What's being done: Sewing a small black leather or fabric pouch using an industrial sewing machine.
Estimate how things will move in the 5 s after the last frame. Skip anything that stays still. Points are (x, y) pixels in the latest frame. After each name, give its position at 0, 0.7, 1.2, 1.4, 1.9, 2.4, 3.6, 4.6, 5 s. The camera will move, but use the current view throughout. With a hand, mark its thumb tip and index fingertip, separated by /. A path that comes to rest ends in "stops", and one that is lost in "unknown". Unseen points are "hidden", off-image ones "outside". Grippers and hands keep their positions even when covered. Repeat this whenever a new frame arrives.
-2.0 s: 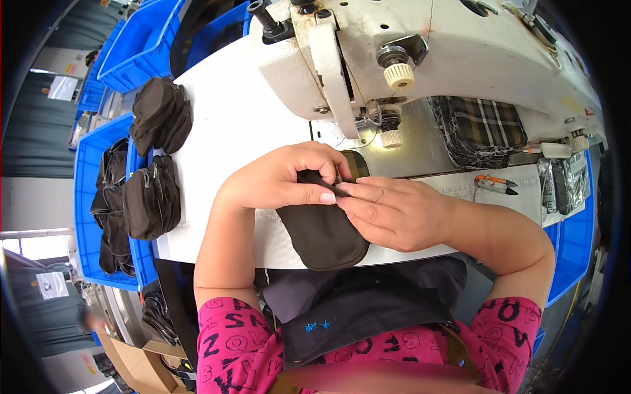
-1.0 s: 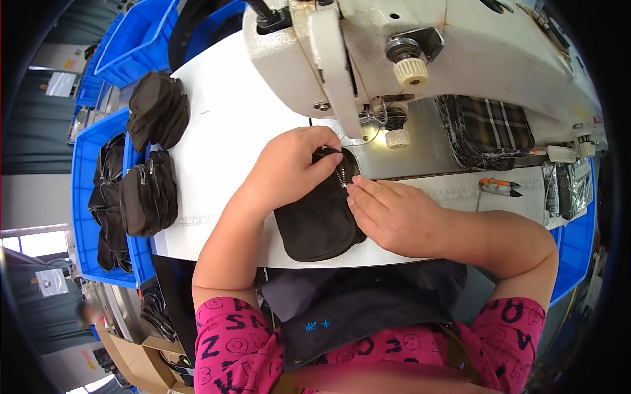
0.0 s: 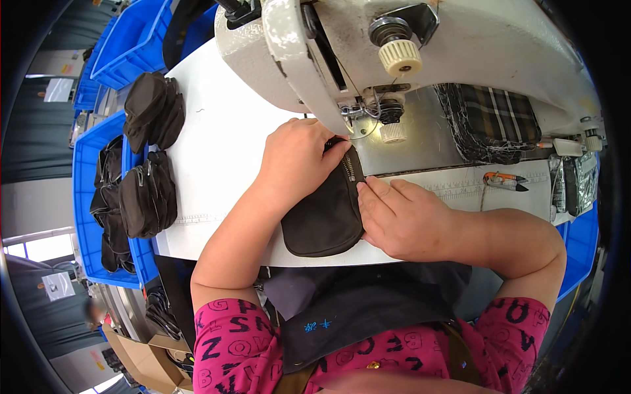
black zippered fabric pouch: (321, 200) (320, 189) (321, 157) (316, 157) (317, 142) (316, 143) (311, 125) (312, 109) (314, 107)
left hand: (342, 143)/(334, 135) (340, 132)/(332, 119) (341, 103)/(348, 85) (342, 104)/(346, 86) (341, 179)/(352, 144) (344, 175)/(352, 146) (338, 151)/(341, 125) (330, 134)/(338, 118) (333, 132)/(341, 116)
right hand: (377, 226)/(370, 204) (376, 216)/(366, 188) (368, 184)/(360, 153) (367, 184)/(360, 152) (368, 184)/(370, 159) (369, 187)/(374, 171) (368, 182)/(360, 150) (364, 131)/(364, 129) (363, 127)/(369, 128)

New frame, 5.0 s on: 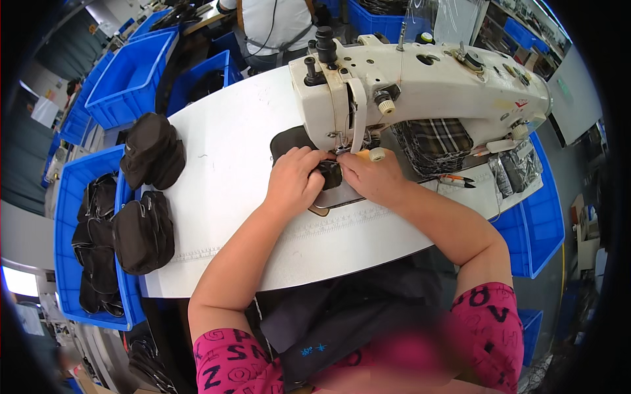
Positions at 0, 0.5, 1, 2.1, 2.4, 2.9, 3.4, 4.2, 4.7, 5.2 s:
black zippered fabric pouch: (306, 154) (304, 156) (304, 156) (304, 162) (305, 161) (305, 162) (303, 161) (304, 161) (302, 168) (302, 170)
left hand: (322, 173)/(327, 160) (318, 173)/(313, 163) (319, 174)/(323, 160) (328, 183)/(327, 164) (320, 180)/(326, 161) (315, 173)/(323, 160) (320, 173)/(321, 160) (324, 172)/(327, 162) (321, 185)/(328, 174) (327, 185)/(333, 173)
right hand: (343, 168)/(348, 168) (338, 171)/(342, 166) (338, 173)/(340, 171) (345, 178)/(344, 172) (345, 177)/(345, 172) (341, 169)/(344, 167) (337, 173)/(342, 169) (345, 178)/(343, 172) (353, 207)/(350, 198) (356, 210)/(353, 202)

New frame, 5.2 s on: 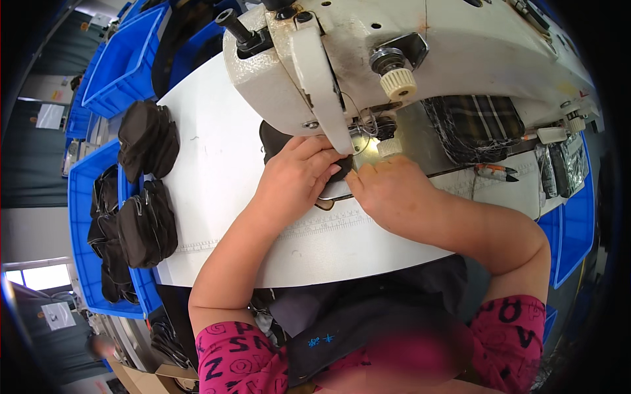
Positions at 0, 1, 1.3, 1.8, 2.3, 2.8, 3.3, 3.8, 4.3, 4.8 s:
black zippered fabric pouch: (304, 149) (299, 140) (300, 138) (301, 139) (295, 142) (296, 150) (298, 155) (296, 159) (295, 163) (297, 165)
left hand: (334, 167)/(342, 153) (328, 156)/(334, 140) (329, 152)/(334, 140) (332, 152)/(330, 138) (334, 156)/(329, 142) (321, 172)/(327, 154) (321, 185)/(342, 157) (331, 168)/(337, 152) (329, 169)/(334, 147) (336, 166)/(334, 139)
right hand: (372, 196)/(368, 186) (368, 183)/(355, 166) (368, 183)/(348, 162) (372, 185)/(357, 170) (375, 179)/(356, 159) (368, 183)/(349, 164) (371, 190)/(347, 168) (370, 194)/(354, 170) (368, 191)/(355, 170) (367, 175)/(356, 155)

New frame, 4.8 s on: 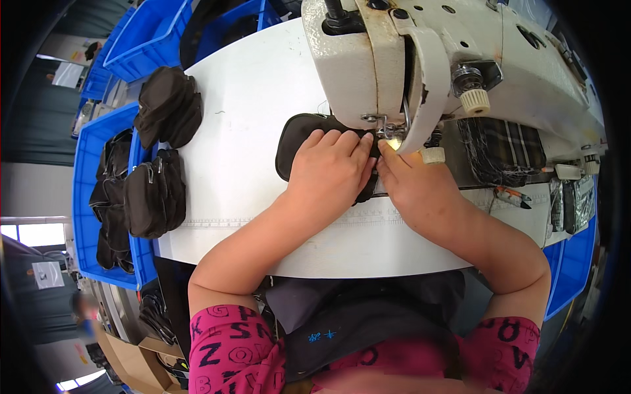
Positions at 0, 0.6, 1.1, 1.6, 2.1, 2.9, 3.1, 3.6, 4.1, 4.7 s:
black zippered fabric pouch: (325, 156) (329, 152) (327, 153) (330, 157) (329, 155) (329, 144) (332, 141) stops
left hand: (365, 164)/(367, 136) (354, 168)/(366, 138) (350, 176)/(365, 156) (353, 181)/(376, 153) (360, 177)/(373, 149) (366, 161)/(369, 143) (361, 164)/(359, 145) (362, 157)/(360, 140) (363, 150)/(359, 138) (365, 148)/(365, 134)
right hand: (392, 177)/(385, 156) (379, 195)/(370, 177) (380, 204)/(382, 193) (384, 204)/(382, 186) (386, 208)/(380, 182) (386, 194)/(379, 171) (395, 175)/(394, 167) (391, 146)/(394, 145) stops

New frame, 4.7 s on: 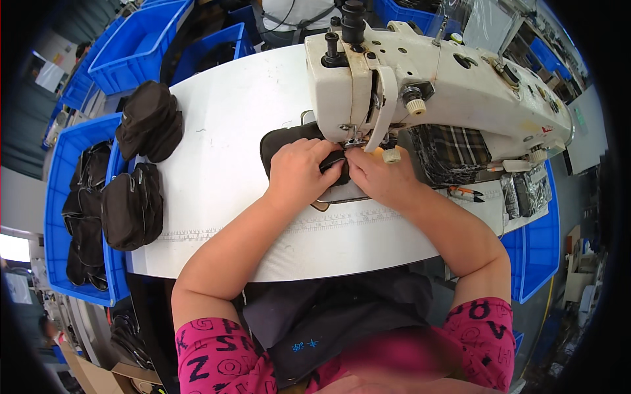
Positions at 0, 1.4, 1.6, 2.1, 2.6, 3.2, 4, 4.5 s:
left hand: (332, 163)/(332, 151) (324, 177)/(336, 167) (327, 177)/(339, 167) (326, 177)/(336, 168) (326, 166)/(334, 157) (328, 166)/(334, 158) (318, 199)/(321, 166) (311, 175)/(316, 161)
right hand: (353, 162)/(355, 161) (355, 206)/(342, 186) (354, 206)/(340, 186) (355, 204)/(339, 182) (357, 196)/(338, 171) (356, 192)/(340, 170) (360, 190)/(342, 167) (354, 190)/(333, 171)

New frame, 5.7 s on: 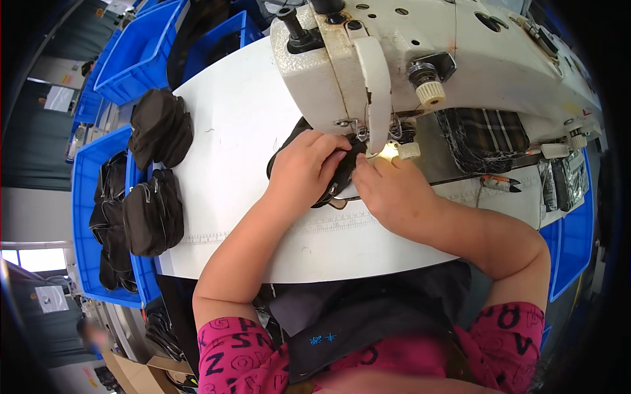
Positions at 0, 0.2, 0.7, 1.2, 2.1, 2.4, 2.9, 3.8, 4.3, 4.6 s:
black zippered fabric pouch: (314, 163) (315, 162) (312, 168) (312, 170) (312, 169) (312, 169) (317, 164) (323, 165) (327, 174) (330, 176)
left hand: (340, 158)/(342, 153) (343, 148)/(341, 142) (337, 148)/(336, 145) (343, 166)/(350, 152) (341, 181)/(356, 157) (344, 185)/(355, 158) (353, 186)/(360, 150) (336, 178)/(350, 153) (350, 188)/(358, 161) (358, 190)/(360, 163)
right hand: (375, 193)/(362, 171) (375, 191)/(363, 167) (375, 193)/(364, 171) (370, 196)/(365, 178) (375, 198)/(363, 181) (377, 196)/(365, 178) (383, 192)/(371, 174) (360, 195)/(352, 182) (373, 202)/(371, 194) (380, 204)/(377, 194)

